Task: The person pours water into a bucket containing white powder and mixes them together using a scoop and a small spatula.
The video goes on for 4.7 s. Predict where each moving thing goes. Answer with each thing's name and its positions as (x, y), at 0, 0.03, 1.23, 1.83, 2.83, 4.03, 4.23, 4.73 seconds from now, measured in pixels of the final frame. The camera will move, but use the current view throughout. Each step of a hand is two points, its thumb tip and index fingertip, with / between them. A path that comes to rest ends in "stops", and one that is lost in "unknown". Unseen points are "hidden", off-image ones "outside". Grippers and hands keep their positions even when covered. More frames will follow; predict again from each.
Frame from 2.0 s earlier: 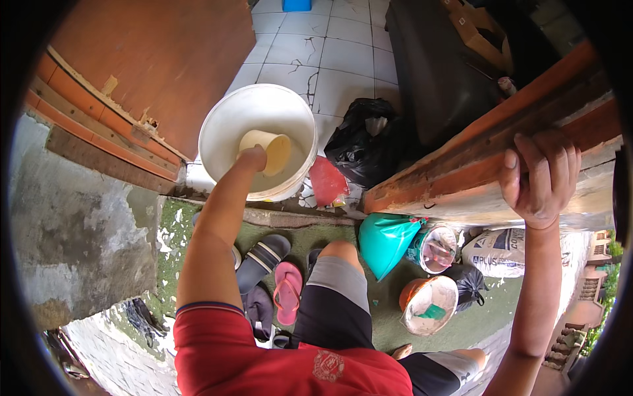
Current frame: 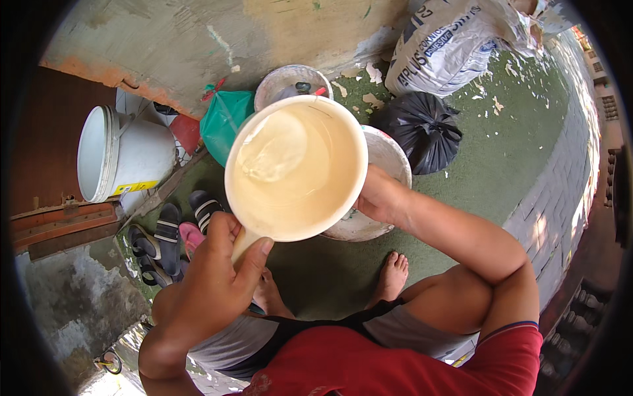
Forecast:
cream plastic water scoop: (295, 169) (303, 167) (332, 145) (321, 147) (245, 167) (197, 183) (196, 181) (209, 180)
small spatula: hidden hidden (348, 203) (346, 204) (334, 196) (355, 174) (341, 171) (350, 179)
left hand: (263, 245)/(248, 232) (269, 241)/(252, 228) (309, 212)/(286, 204) (301, 211)/(276, 204) (215, 238)/(201, 237) (176, 238)/(174, 234) (176, 237)/(174, 233) (185, 236)/(180, 233)
right hand: (331, 164)/(317, 170) (333, 161)/(319, 168) (330, 160)/(323, 165) (327, 165)/(322, 166) (337, 210)/(349, 196) (370, 180)/(369, 178) (355, 180)/(356, 177) (357, 184)/(362, 183)

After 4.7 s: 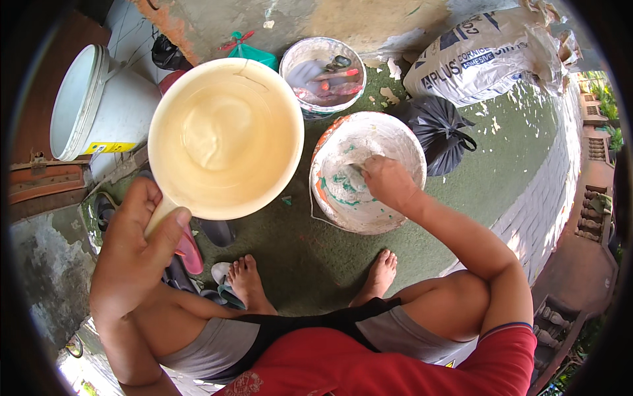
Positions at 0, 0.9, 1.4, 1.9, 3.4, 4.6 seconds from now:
cream plastic water scoop: (226, 140) (358, 145) (368, 140) (349, 133) (256, 129) (262, 140)
small spatula: (357, 169) hidden hidden hidden (356, 153) (366, 169)
left hand: (182, 211)/(173, 207) (323, 215)/(298, 203) (334, 206)/(313, 200) (305, 200)/(279, 184) (206, 206)/(190, 205) (213, 214)/(197, 210)
right hand: (364, 176)/(368, 175) (361, 177)/(347, 163) (361, 177)/(354, 164) (374, 166)/(373, 160) (367, 171)/(365, 167) (374, 177)/(381, 177)

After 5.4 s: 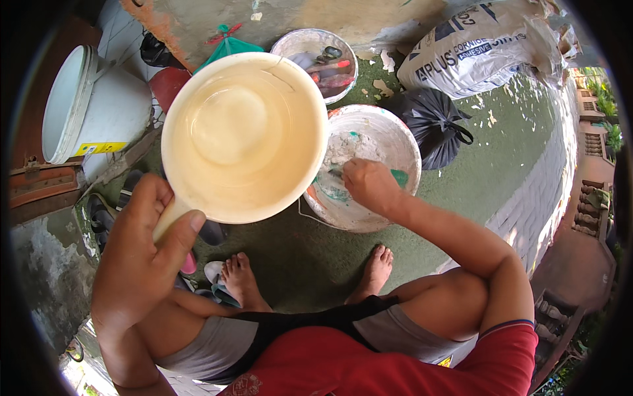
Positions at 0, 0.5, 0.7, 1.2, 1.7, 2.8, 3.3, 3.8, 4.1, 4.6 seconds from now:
cream plastic water scoop: (244, 139) (249, 144) (249, 144) (249, 147) (242, 149) (253, 149) (299, 158) (293, 154) stops
small spatula: (337, 173) (345, 159) (338, 178) (343, 170) (344, 163) (359, 162) (357, 162) (344, 164) stops
left hand: (196, 217)/(179, 210) (199, 220)/(183, 214) (199, 220)/(183, 214) (196, 220)/(185, 212) (196, 224)/(186, 216) (205, 221)/(188, 216) (245, 228)/(218, 214) (249, 216)/(227, 203) (243, 222)/(223, 206) (253, 223)/(231, 207)
right hand: (349, 177)/(353, 176) (354, 165)/(359, 165) (348, 182)/(351, 179) (352, 176)/(357, 177) (356, 163)/(363, 166) (367, 164)/(373, 164) (357, 168)/(367, 169) (351, 171)/(360, 171) (346, 173)/(353, 173) (346, 173)/(354, 173)

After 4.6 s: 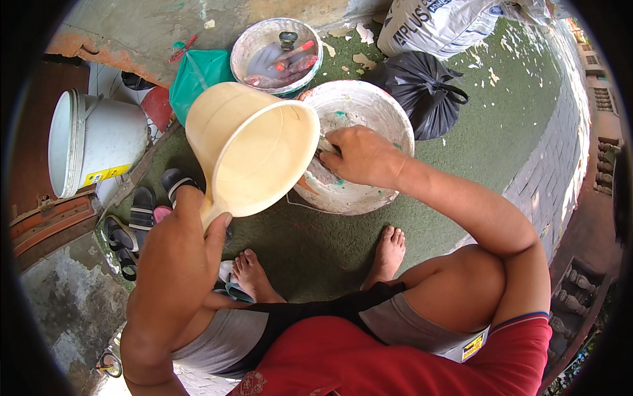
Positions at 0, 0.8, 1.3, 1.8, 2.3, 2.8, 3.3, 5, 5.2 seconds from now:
cream plastic water scoop: (252, 150) (253, 146) (262, 144) (246, 153) (241, 155) (240, 154) (250, 150) (259, 140) (258, 138)
small spatula: (324, 148) (323, 149) (328, 150) (319, 151) (317, 156) (329, 146) (332, 144) (336, 124) (340, 128)
left hand: (223, 220)/(201, 209) (228, 216)/(206, 208) (232, 215)/(211, 204) (212, 220)/(193, 209) (204, 219)/(186, 214) (203, 216)/(185, 213) (213, 213)/(193, 202) (215, 207)/(190, 198) (215, 202)/(192, 196)
right hand: (329, 156)/(340, 155) (327, 158)/(338, 156) (329, 158)/(338, 156) (329, 164)/(339, 162) (332, 166)/(337, 165) (339, 153)/(344, 151) (353, 148)/(351, 145) (355, 144)/(349, 140) (365, 141)/(361, 138)

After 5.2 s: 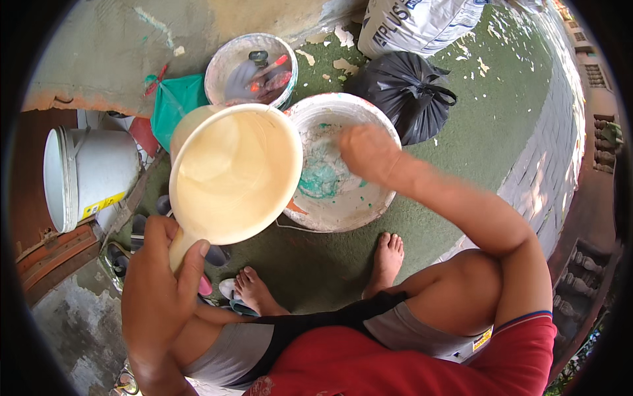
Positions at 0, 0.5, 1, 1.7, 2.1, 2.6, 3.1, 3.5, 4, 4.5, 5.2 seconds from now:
cream plastic water scoop: (235, 174) (240, 179) (245, 180) (241, 182) (247, 181) (238, 187) (273, 168) (296, 155) (307, 144) (313, 141) (257, 98)
small spatula: (326, 140) (337, 148) (348, 157) hidden hidden hidden (352, 159) (349, 174) (349, 175) (348, 176) (324, 161)
left hand: (202, 244)/(180, 239) (203, 250)/(181, 241) (212, 255)/(189, 243) (206, 252)/(185, 246) (207, 248)/(188, 244) (205, 252)/(185, 247) (240, 239)/(216, 230) (263, 232)/(240, 222) (280, 218)/(257, 210) (285, 211)/(263, 203) (204, 203)/(184, 202)
right hand: (353, 151)/(349, 148) (359, 153)/(369, 152) (367, 149)/(369, 146) (366, 170)/(367, 172) (371, 163)/(373, 164) (360, 166)/(360, 167) (354, 160)/(360, 157) (345, 158)/(349, 157) (349, 159)/(351, 160) (349, 160)/(352, 162) (346, 168)/(339, 163)

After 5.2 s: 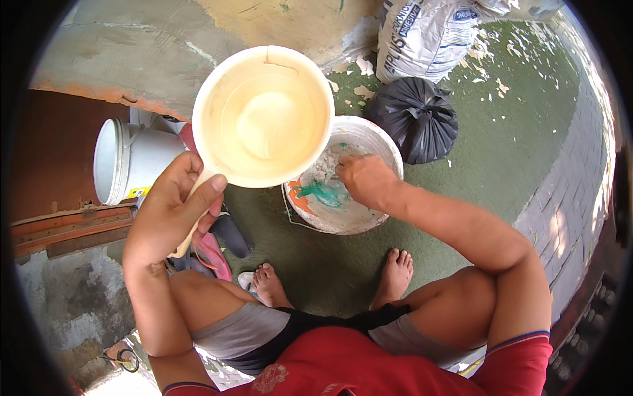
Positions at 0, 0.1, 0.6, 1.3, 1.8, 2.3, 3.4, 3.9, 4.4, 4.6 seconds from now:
cream plastic water scoop: (263, 118) (253, 108) (176, 111) (105, 179) (92, 170) (107, 176) hidden hidden hidden hidden
small spatula: (336, 174) (333, 172) hidden hidden hidden (346, 176) (354, 161) (345, 164) (336, 167) (353, 149)
left hand: (223, 177)/(212, 178) (211, 170)/(204, 174) (132, 173)/(143, 176) (93, 220)/(101, 223) (84, 187)/(87, 192) (104, 178)/(107, 187) (284, 162)/(291, 157) (296, 167)/(301, 157) stops
right hand: (354, 181)/(349, 177) (353, 181)/(349, 178) (346, 177)/(345, 175) (333, 180)/(340, 175) (347, 191)/(351, 192) (351, 178)/(357, 177) (361, 160)/(364, 162) (352, 162)/(354, 162) (347, 179)/(345, 178) (358, 163)/(357, 162)

